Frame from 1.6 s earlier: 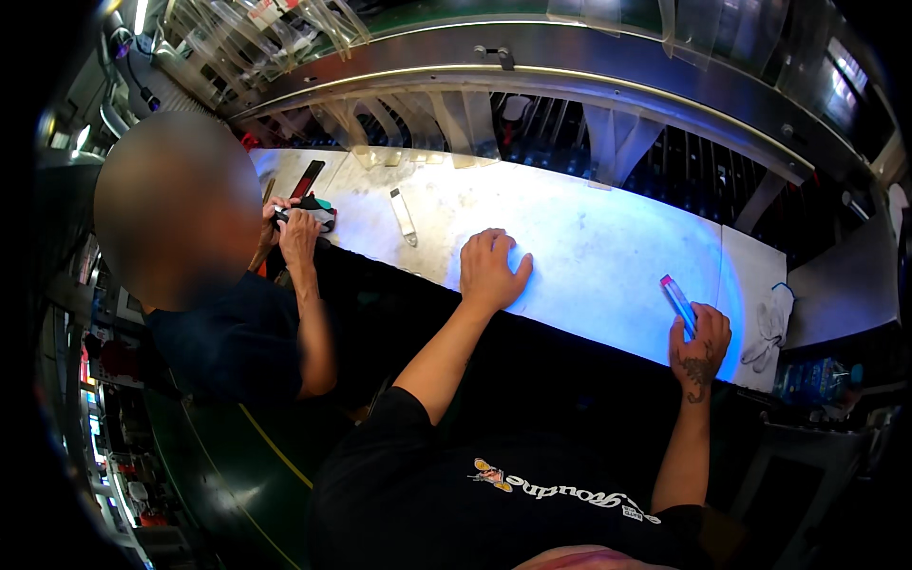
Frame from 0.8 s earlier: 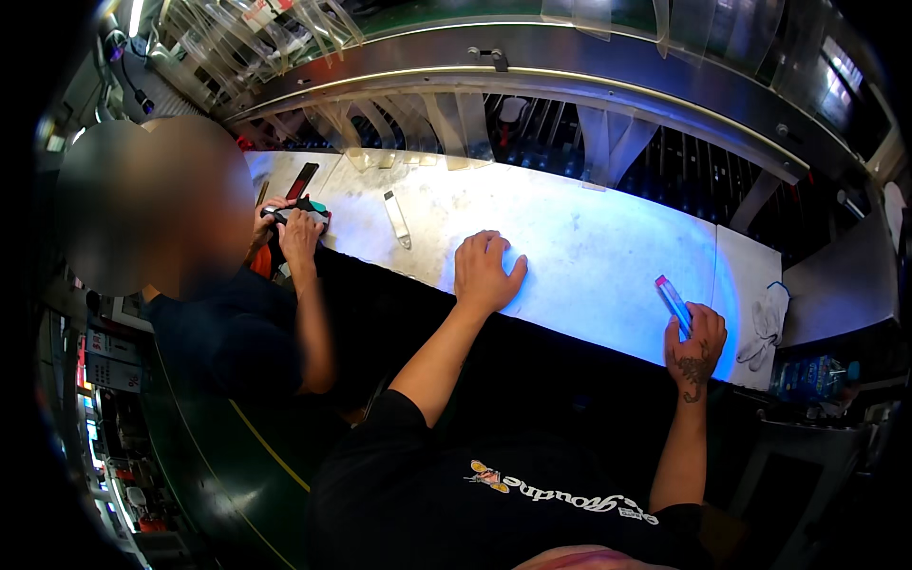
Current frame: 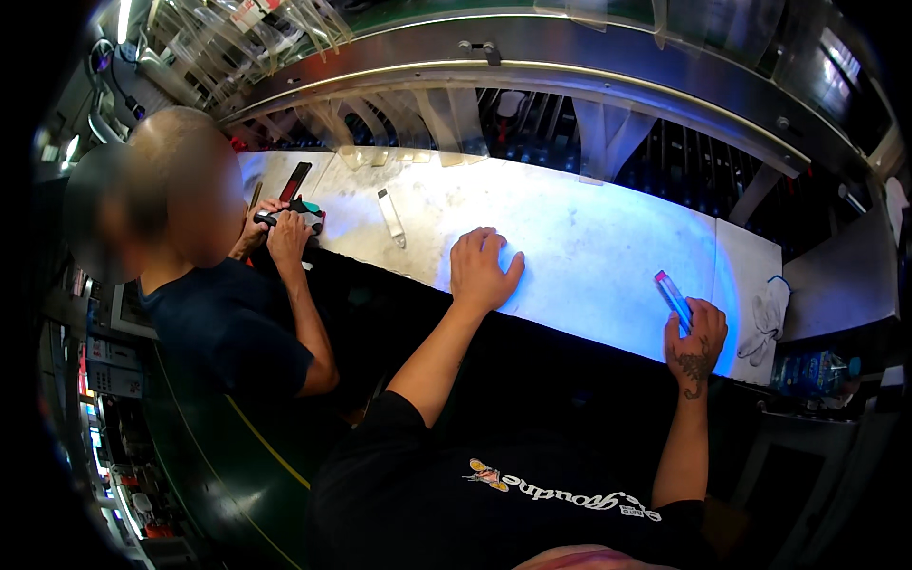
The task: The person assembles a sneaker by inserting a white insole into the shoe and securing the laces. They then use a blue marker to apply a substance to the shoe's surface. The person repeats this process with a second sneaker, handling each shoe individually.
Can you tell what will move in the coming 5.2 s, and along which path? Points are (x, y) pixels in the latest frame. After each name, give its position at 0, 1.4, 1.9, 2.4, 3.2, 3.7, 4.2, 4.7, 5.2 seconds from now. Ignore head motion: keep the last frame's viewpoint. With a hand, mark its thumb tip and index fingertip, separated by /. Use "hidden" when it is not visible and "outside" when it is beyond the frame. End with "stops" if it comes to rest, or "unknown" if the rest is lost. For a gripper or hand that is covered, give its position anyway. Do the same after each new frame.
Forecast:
black, silver and teal sneaker: (509, 105) (509, 105) (509, 105) (509, 105) (509, 105) (509, 105) (509, 105) (523, 155) (535, 200)
left hand: (516, 257)/(501, 245) (517, 259)/(501, 245) (518, 258)/(502, 244) (517, 259)/(501, 245) (519, 258)/(503, 243) (540, 256)/(522, 238) (527, 261)/(511, 247) (550, 127)/(533, 101) (520, 241)/(519, 208)

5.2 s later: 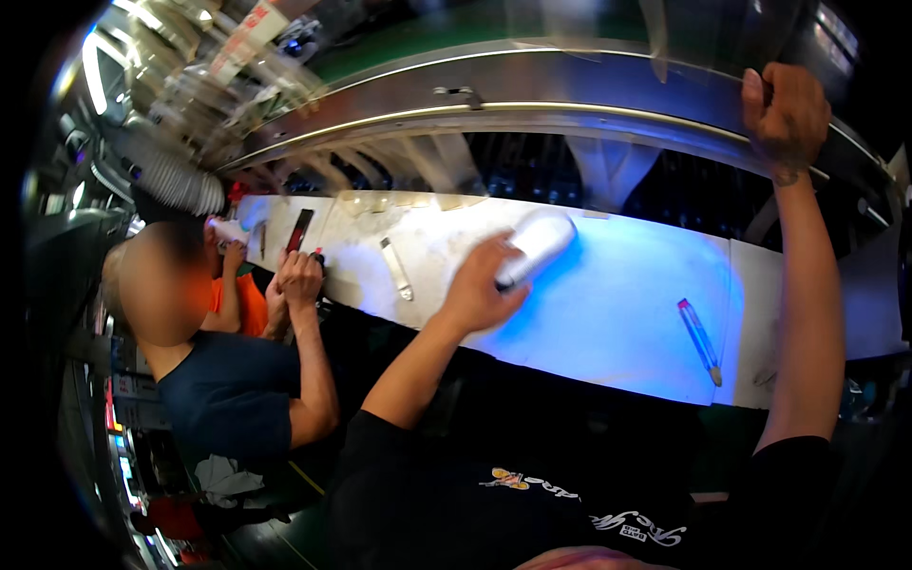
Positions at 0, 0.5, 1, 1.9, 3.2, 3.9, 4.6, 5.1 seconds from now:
black, silver and teal sneaker: (534, 248) (547, 310) (547, 310) (547, 310) (640, 403) (641, 405) (641, 411) (641, 417)
black shoe sole: hidden hidden (328, 38) (619, 425) (627, 456) stops
left hand: (524, 288)/(519, 254) (422, 94)/(405, 86) (360, 51)/(337, 50) (587, 346)/(578, 309) (620, 469)/(610, 449) (619, 463)/(606, 452) (620, 467)/(615, 438) (612, 451)/(607, 428)
right hand: (750, 72)/(767, 79) (754, 89)/(769, 74) (753, 105)/(772, 83) (603, 432)/(627, 398) (629, 466)/(644, 453) (624, 461)/(646, 459) (639, 459)/(648, 429) (616, 467)/(650, 438)

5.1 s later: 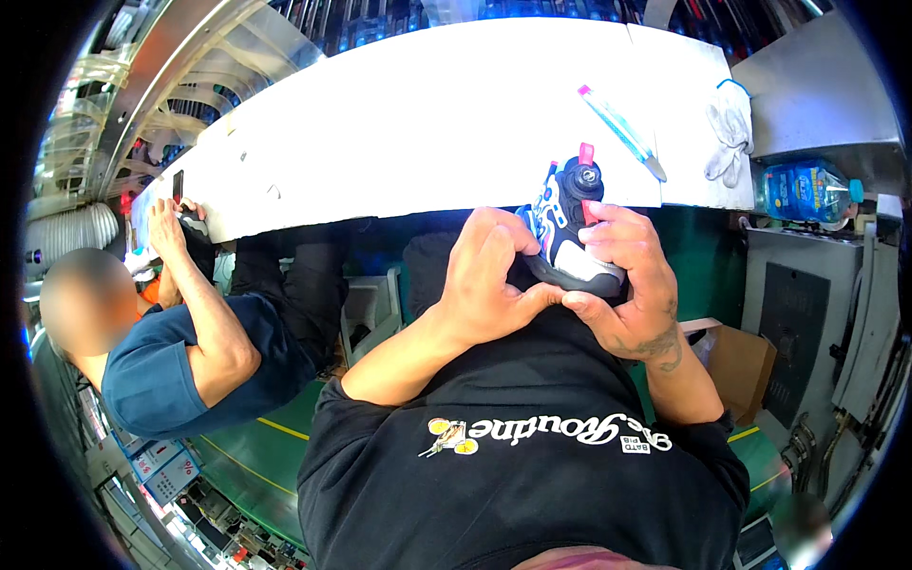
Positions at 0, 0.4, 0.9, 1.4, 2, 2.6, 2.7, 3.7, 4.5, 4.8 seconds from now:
black, silver and teal sneaker: (573, 228) (573, 215) (579, 221) (587, 213) (590, 210) (597, 220) (598, 221) (601, 227) (531, 196) (540, 202)
black shoe sole: (564, 281) (557, 285) (560, 268) (572, 256) (572, 264) (575, 255) (576, 255) (576, 264) (540, 264) (541, 281)
left hand: (553, 283)/(531, 251) (565, 307)/(528, 279) (566, 282)/(538, 244) (585, 275)/(553, 240) (581, 283)/(553, 256) (579, 261)/(566, 203) (580, 263)/(568, 206) (567, 264)/(548, 217) (507, 225)/(531, 213) (517, 227)/(530, 219)
right hand: (560, 300)/(592, 249) (574, 296)/(599, 234) (580, 293)/(605, 240) (597, 262)/(618, 234) (600, 262)/(619, 231) (612, 282)/(627, 222) (613, 282)/(631, 214) (627, 272)/(642, 209) (517, 283)/(553, 249) (525, 306)/(544, 303)

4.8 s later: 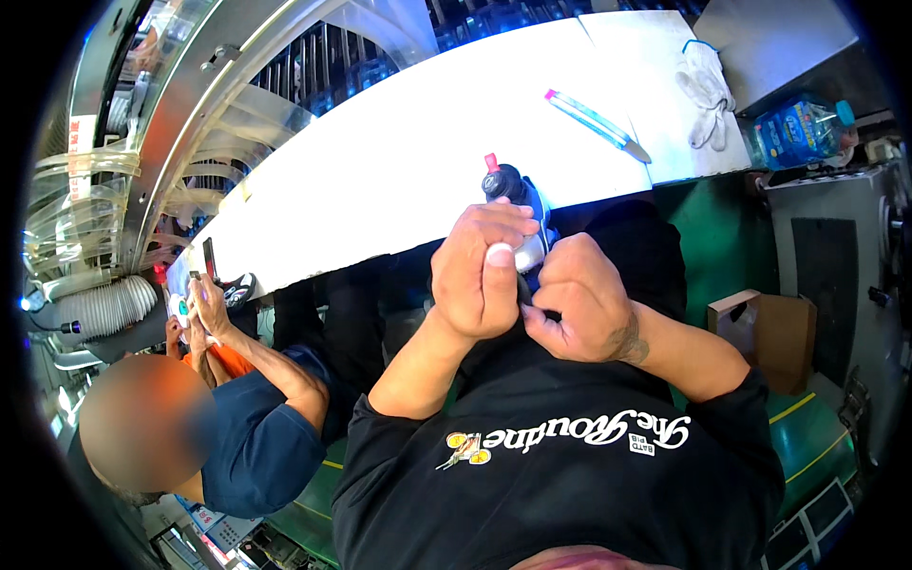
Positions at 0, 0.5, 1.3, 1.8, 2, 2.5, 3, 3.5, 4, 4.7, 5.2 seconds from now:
black, silver and teal sneaker: (516, 214) (509, 214) (510, 231) (502, 213) (504, 209) (498, 200) (502, 200) (500, 205) (481, 205) (494, 204) (493, 210)
black shoe sole: (532, 286) (535, 289) (530, 279) (522, 272) (524, 268) (508, 259) (517, 261) (508, 257) (486, 246) (501, 253) (503, 259)
left hand: (494, 241)/(511, 231) (491, 251)/(510, 236) (538, 299)/(519, 257) (498, 260)/(487, 223) (501, 256)/(493, 215) (492, 244)/(476, 203) (512, 253)/(492, 206) (523, 270)/(490, 215) (490, 258)/(452, 210) (509, 264)/(477, 205) (517, 274)/(472, 206)
right hand: (527, 313)/(537, 306) (513, 297)/(539, 264) (525, 294)/(545, 248) (495, 276)/(515, 243) (498, 272)/(519, 244) (488, 278)/(505, 232) (494, 274)/(522, 246) (503, 270)/(521, 235) (482, 263)/(494, 213) (501, 262)/(509, 237) (490, 272)/(513, 243)

